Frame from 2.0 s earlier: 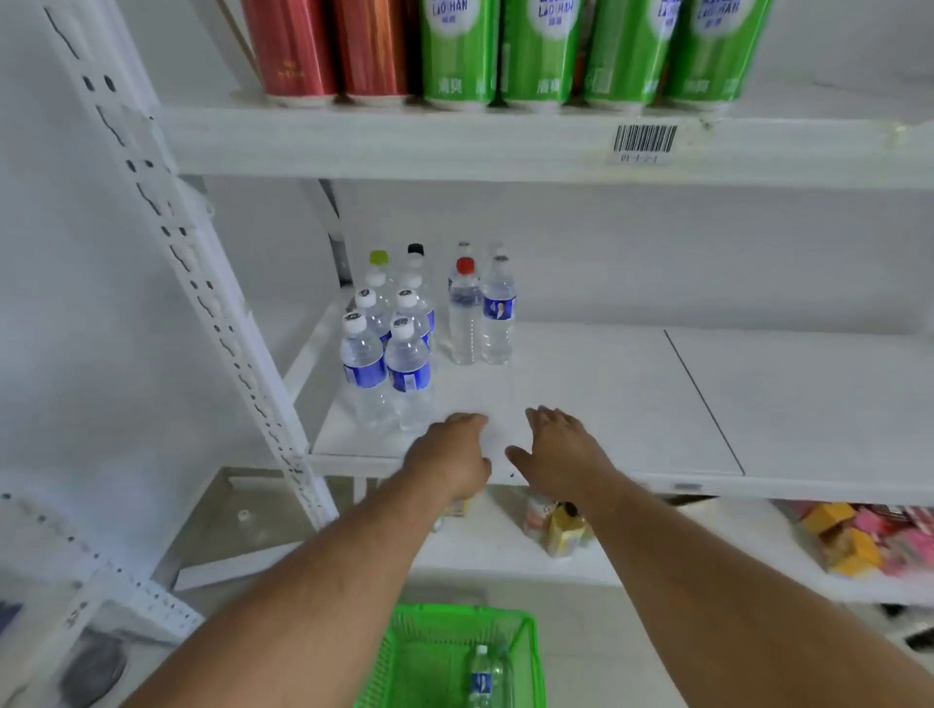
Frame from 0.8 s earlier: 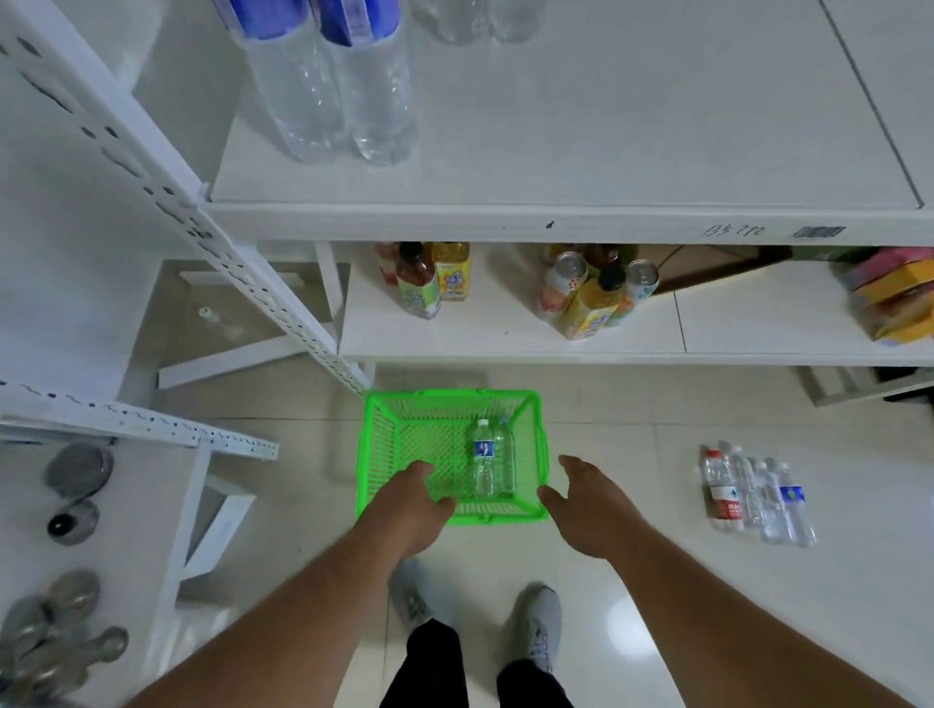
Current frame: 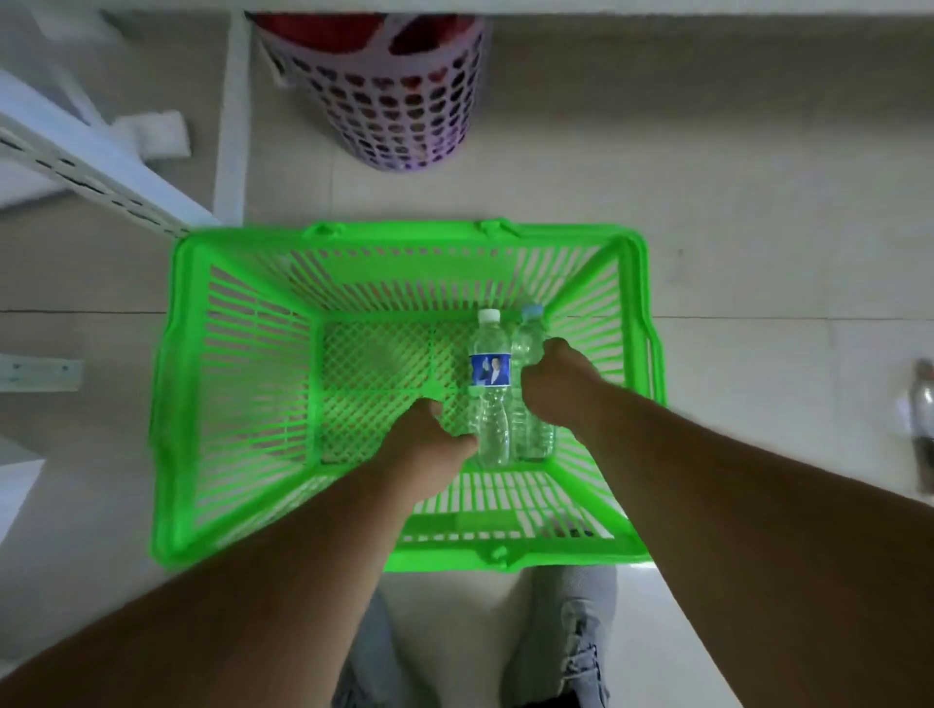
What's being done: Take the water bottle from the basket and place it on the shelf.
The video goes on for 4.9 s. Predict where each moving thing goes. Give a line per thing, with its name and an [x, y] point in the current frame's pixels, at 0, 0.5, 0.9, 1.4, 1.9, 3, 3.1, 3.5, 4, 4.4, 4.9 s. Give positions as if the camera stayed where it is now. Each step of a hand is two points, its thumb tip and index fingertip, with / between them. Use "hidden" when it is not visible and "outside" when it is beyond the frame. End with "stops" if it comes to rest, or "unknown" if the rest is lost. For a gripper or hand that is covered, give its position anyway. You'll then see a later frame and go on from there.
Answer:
white-capped water bottle with blue label: [490, 387] [490, 387] [441, 376] [304, 294] hidden hidden hidden hidden hidden hidden hidden
clear water bottle with light blue cap: [533, 382] [533, 382] [484, 383] [465, 338] hidden hidden hidden hidden hidden hidden hidden
left hand: [476, 434]/[436, 402] [480, 422]/[441, 394] [477, 410]/[445, 405] [428, 420]/[393, 410] unknown
right hand: [540, 378]/[544, 366] [522, 366]/[542, 352] [467, 345]/[491, 360] [453, 297]/[499, 317] unknown

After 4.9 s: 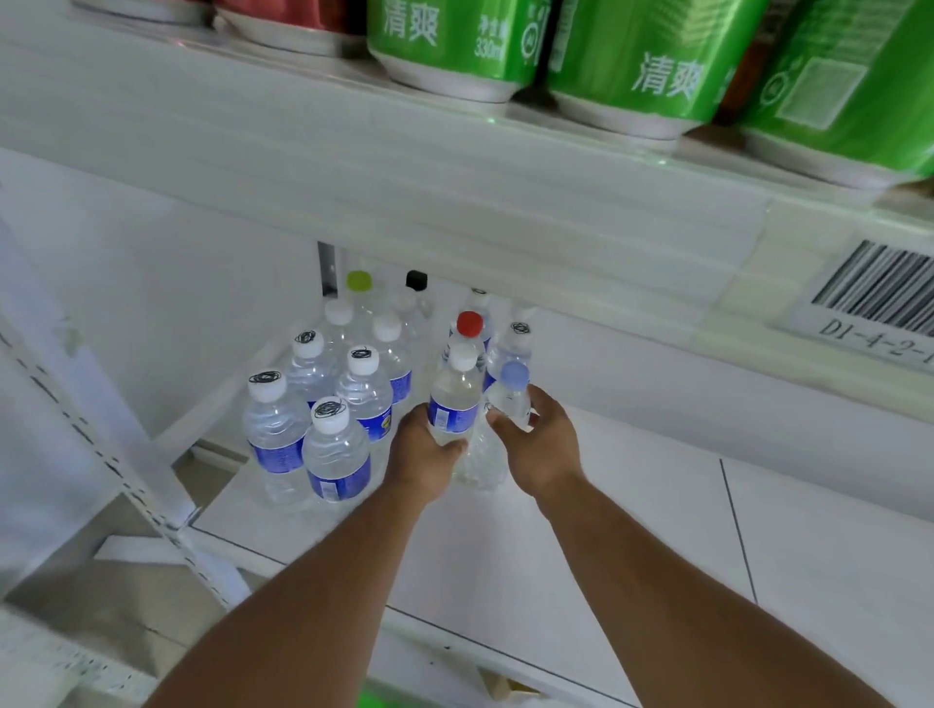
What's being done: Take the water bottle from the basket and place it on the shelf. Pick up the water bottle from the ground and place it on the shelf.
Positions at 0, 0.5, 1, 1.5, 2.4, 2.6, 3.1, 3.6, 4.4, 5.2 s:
left hand: [467, 445]/[450, 414] [469, 474]/[442, 424] [442, 642]/[441, 545] outside outside outside outside outside outside outside
right hand: [494, 415]/[502, 402] [491, 435]/[517, 408] [484, 615]/[538, 577] outside outside outside outside outside outside outside

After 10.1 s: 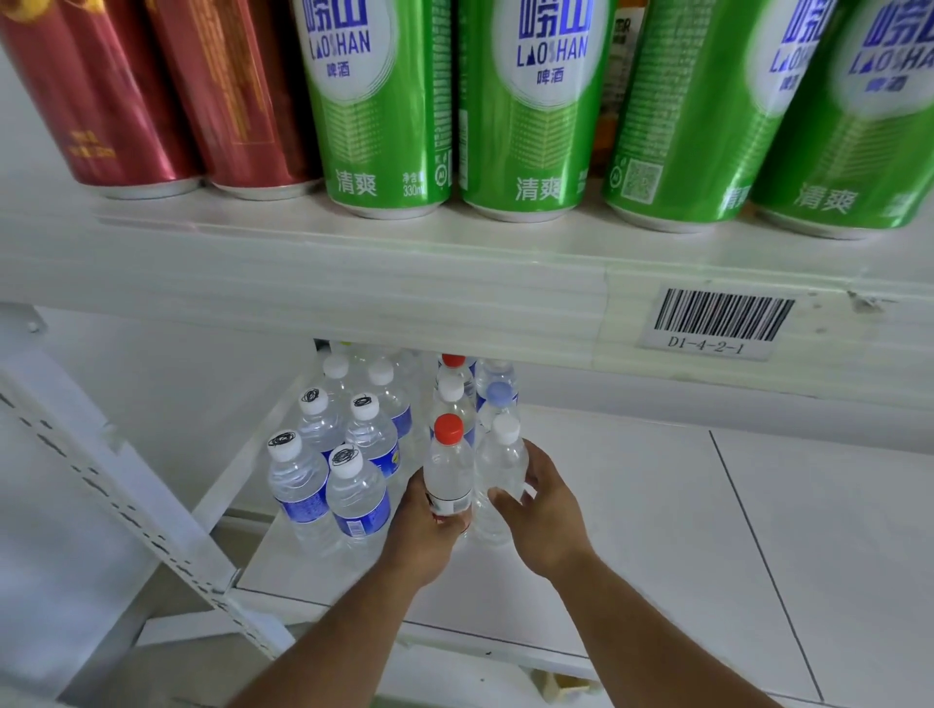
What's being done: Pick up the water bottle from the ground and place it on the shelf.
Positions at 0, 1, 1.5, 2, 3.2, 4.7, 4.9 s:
left hand: [477, 512]/[445, 464] outside/[486, 643] outside unknown
right hand: [493, 493]/[505, 446] outside/[585, 657] outside unknown

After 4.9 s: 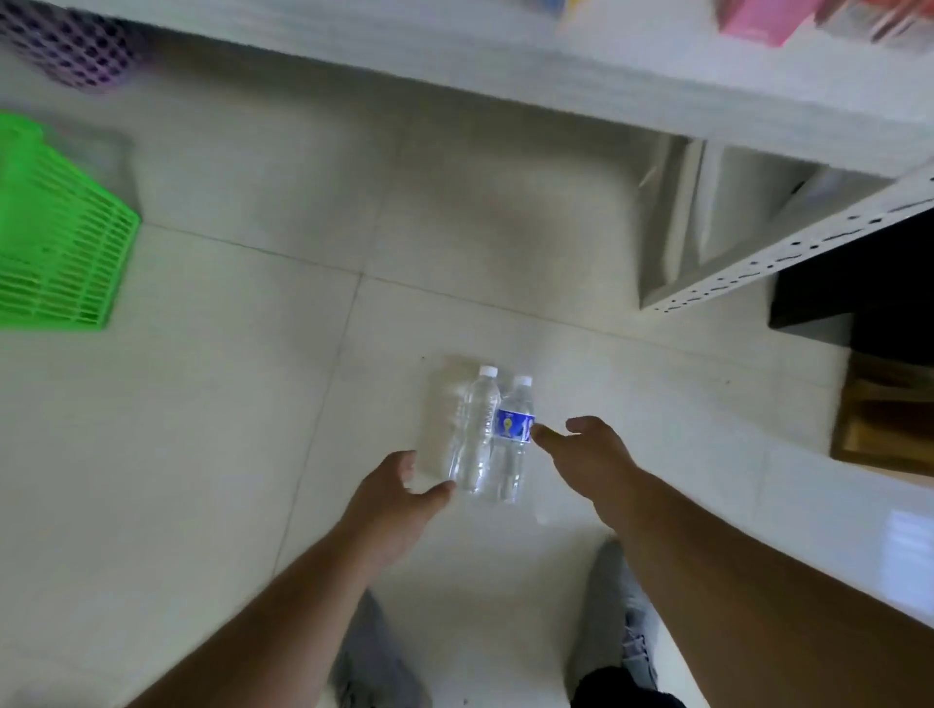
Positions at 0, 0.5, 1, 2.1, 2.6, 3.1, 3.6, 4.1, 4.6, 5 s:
unlabeled ribbed water bottle with white cap: [474, 431] [478, 430] [454, 428] hidden hidden hidden hidden hidden hidden hidden
left hand: [454, 482]/[414, 450] [492, 453]/[471, 439] [472, 456]/[453, 451] unknown
right hand: [531, 424]/[567, 420] [504, 412]/[517, 433] [500, 412]/[512, 413] unknown

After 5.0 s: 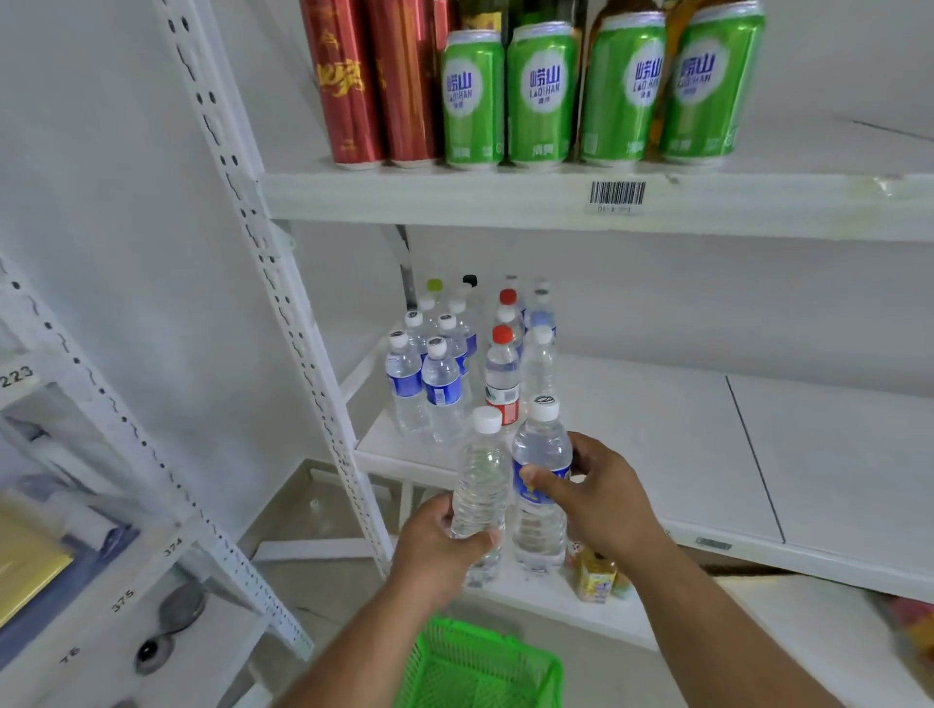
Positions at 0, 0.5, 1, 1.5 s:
unlabeled ribbed water bottle with white cap: [480, 496] [484, 429] [488, 403] [492, 404]
water bottle with blue and yellow label: [540, 485] [539, 426] [532, 399] [526, 393]
left hand: [495, 536]/[489, 513] [499, 458]/[493, 436] [501, 429]/[499, 399] [502, 430]/[495, 408]
right hand: [529, 471]/[535, 448] [529, 420]/[538, 399] [522, 401]/[532, 383] [513, 397]/[531, 371]

